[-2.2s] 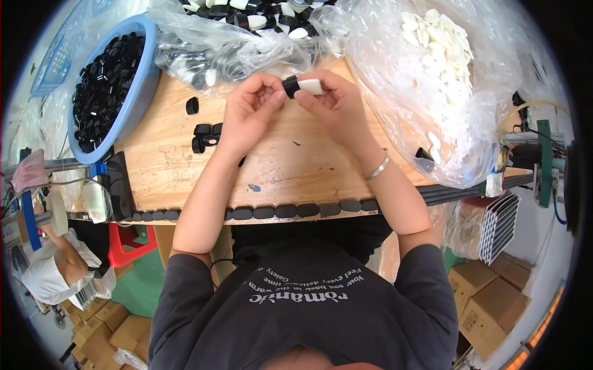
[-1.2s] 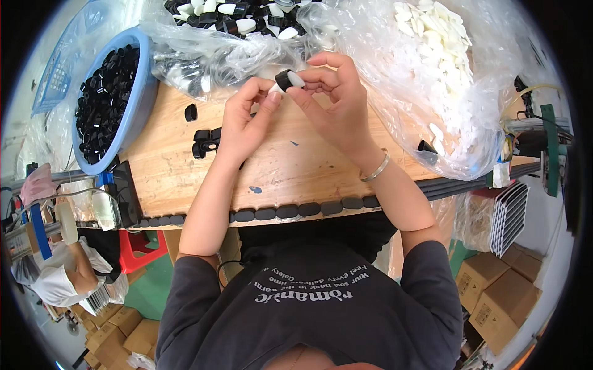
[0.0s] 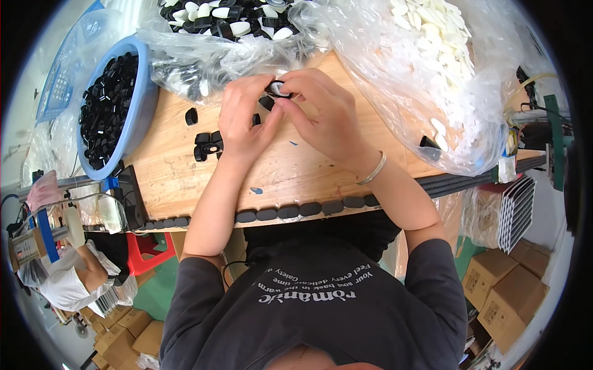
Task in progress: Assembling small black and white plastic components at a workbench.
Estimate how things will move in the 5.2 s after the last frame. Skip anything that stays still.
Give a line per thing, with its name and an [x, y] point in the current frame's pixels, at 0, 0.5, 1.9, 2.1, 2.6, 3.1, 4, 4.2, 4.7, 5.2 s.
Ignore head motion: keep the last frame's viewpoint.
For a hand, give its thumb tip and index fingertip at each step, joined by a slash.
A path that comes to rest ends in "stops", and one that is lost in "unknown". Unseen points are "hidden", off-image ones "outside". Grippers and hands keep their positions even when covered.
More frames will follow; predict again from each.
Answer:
black oval plastic collar: [278, 89] [278, 92] [282, 95] [285, 91] [249, 90] [257, 91] [286, 97] [286, 101] [284, 102] [281, 102]
white tapered plastic insert: [278, 89] hidden [282, 95] [285, 91] [250, 90] [257, 91] [284, 98] [286, 101] [285, 103] [281, 104]
left hand: [279, 99]/[272, 77] [280, 101]/[277, 85] [276, 107]/[276, 90] [277, 102]/[269, 74] [262, 99]/[244, 73] [263, 104]/[250, 76] [291, 110]/[282, 83] [292, 110]/[278, 87] [288, 113]/[272, 92] [282, 112]/[267, 94]
right hand: [283, 101]/[288, 92] [282, 104]/[280, 89] [283, 104]/[289, 94] [285, 103]/[296, 91] [381, 50]/[384, 48] [449, 109]/[451, 105] [448, 99]/[450, 88] [357, 92]/[361, 73] [292, 110]/[302, 108] [289, 112]/[297, 107]

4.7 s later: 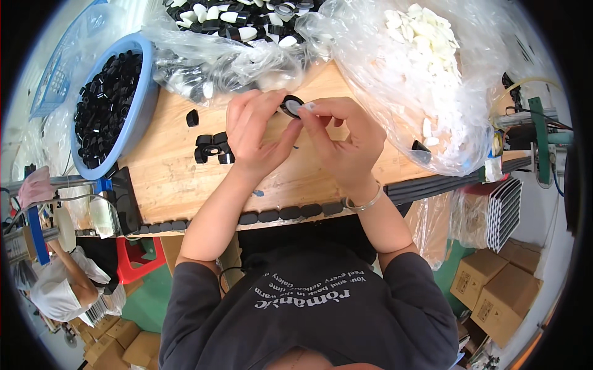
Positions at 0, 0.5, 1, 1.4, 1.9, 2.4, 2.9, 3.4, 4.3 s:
left hand: [294, 117]/[283, 95] [288, 116]/[279, 96] [288, 115]/[283, 94] [279, 115]/[283, 92] [285, 112]/[279, 89] [293, 112]/[286, 87] [301, 117]/[300, 91] [299, 117]/[299, 90] [304, 124]/[303, 89]
right hand: [303, 112]/[313, 110] [299, 114]/[308, 109] [296, 114]/[292, 97] [285, 111]/[284, 103] [313, 94]/[310, 92] [382, 53]/[380, 49] [317, 99]/[315, 97] [309, 102]/[305, 105] [306, 108]/[301, 103]

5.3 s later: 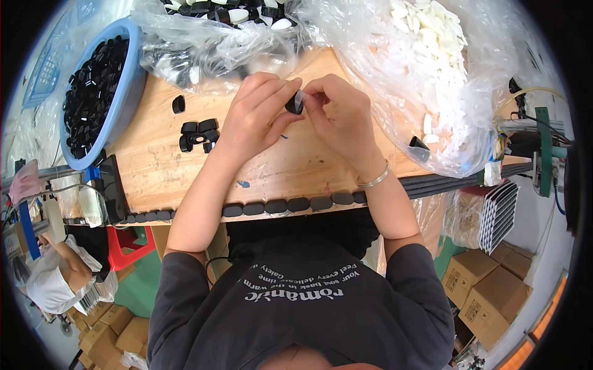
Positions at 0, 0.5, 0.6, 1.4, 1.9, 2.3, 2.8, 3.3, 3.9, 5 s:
black oval plastic collar: [295, 104] [295, 104] [294, 105] [296, 107] [290, 92] [307, 80] [306, 87] hidden hidden hidden
black oval plastic collar: [244, 115] [244, 115] [244, 115] [244, 115] [244, 115] [244, 115] [244, 115] [244, 115] [260, 113] [264, 117]
left hand: [295, 116]/[299, 81] [295, 118]/[299, 83] [295, 119]/[299, 84] [299, 119]/[303, 85] [298, 112]/[299, 73] [295, 100]/[295, 65] [256, 78]/[258, 72] [247, 125]/[242, 96] [263, 117]/[257, 109] [267, 123]/[263, 112]
right hand: [306, 95]/[309, 92] [306, 96]/[309, 93] [305, 98]/[308, 94] [297, 101]/[292, 91] [305, 96]/[297, 72] [304, 91]/[307, 72] [306, 80]/[307, 67] [450, 27]/[455, 22] [439, 162]/[435, 114] [493, 360]/[484, 362]

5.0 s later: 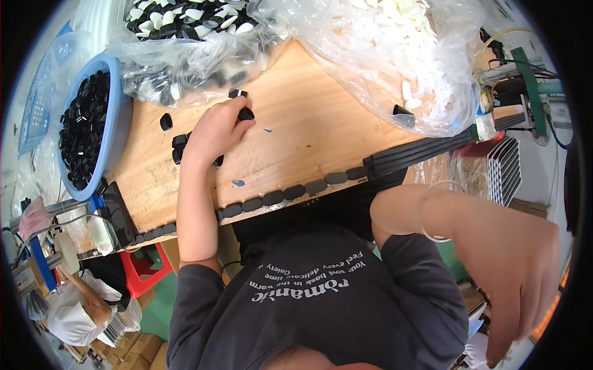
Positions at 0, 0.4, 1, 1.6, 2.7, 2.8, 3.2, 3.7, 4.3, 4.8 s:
black oval plastic collar: [246, 115] [250, 112] [255, 92] [249, 88] [249, 75] [250, 73] [247, 81] [253, 81] [252, 75] [255, 72]
white tapered plastic insert: hidden hidden [327, 59] [267, 83] [275, 79] [269, 77] [263, 81] [266, 84] [260, 78] [261, 76]
left hand: [252, 121]/[246, 113] [257, 119]/[251, 106] [263, 104]/[263, 83] [260, 100]/[258, 78] [249, 90]/[250, 89] [247, 89]/[247, 87] [243, 86]/[246, 84] [243, 85]/[247, 86] [246, 84]/[250, 79] [249, 88]/[251, 82]
right hand: [526, 311]/[517, 316] [424, 88]/[425, 75] [338, 57]/[334, 48] [273, 88]/[267, 81] [260, 90]/[258, 72] [261, 88]/[260, 68] [259, 95]/[259, 65] [256, 97]/[253, 76] [259, 90]/[265, 74] [261, 89]/[265, 75]

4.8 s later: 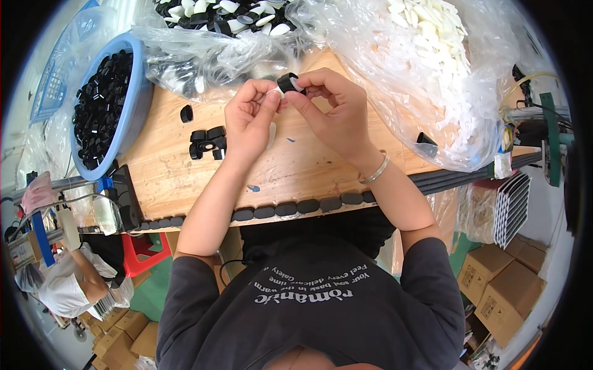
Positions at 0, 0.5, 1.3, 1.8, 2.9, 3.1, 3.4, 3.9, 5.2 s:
black oval plastic collar: [289, 84] [285, 101] [284, 96] [287, 93] [282, 97] [281, 100] [286, 95] [279, 95] [281, 93]
white tapered plastic insert: [292, 85] [284, 100] [283, 95] [286, 93] [282, 97] [281, 100] [286, 95] [282, 94] hidden
left hand: [277, 95]/[281, 89] [272, 109]/[274, 104] [278, 103]/[282, 94] [280, 106]/[279, 86] [286, 110]/[274, 80] [288, 113]/[275, 82] [290, 108]/[277, 80] [286, 104]/[270, 82] [281, 100]/[272, 80]
right hand: [291, 99]/[297, 85] [289, 110]/[291, 99] [289, 107]/[291, 98] [286, 107]/[291, 96] [440, 126]/[437, 118] [438, 124]/[432, 111] [403, 92]/[406, 77] [287, 89]/[295, 75] [284, 100]/[276, 83]

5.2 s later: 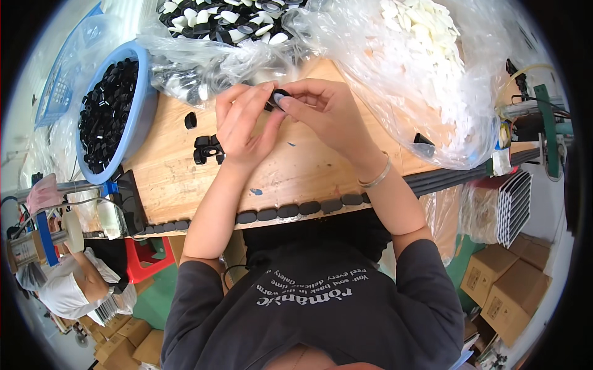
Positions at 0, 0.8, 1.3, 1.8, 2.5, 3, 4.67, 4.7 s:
black oval plastic collar: [280, 99] [271, 94] [273, 91] [281, 93] [282, 91] [275, 92] [304, 88] [303, 87]
white tapered plastic insert: hidden [270, 94] [272, 91] [279, 94] hidden hidden [284, 90] [284, 89]
left hand: [281, 106]/[271, 86] [275, 103]/[266, 81] [278, 104]/[265, 79] [285, 105]/[274, 81] [289, 106]/[279, 81] [277, 104]/[269, 82] [272, 92]/[274, 94] [269, 91]/[272, 93]
right hand: [283, 105]/[275, 90] [317, 80]/[313, 77] [375, 53]/[374, 50] [371, 52]/[372, 49] [291, 98]/[294, 88] [286, 106]/[277, 97] [304, 90]/[296, 86] [303, 90]/[295, 85]

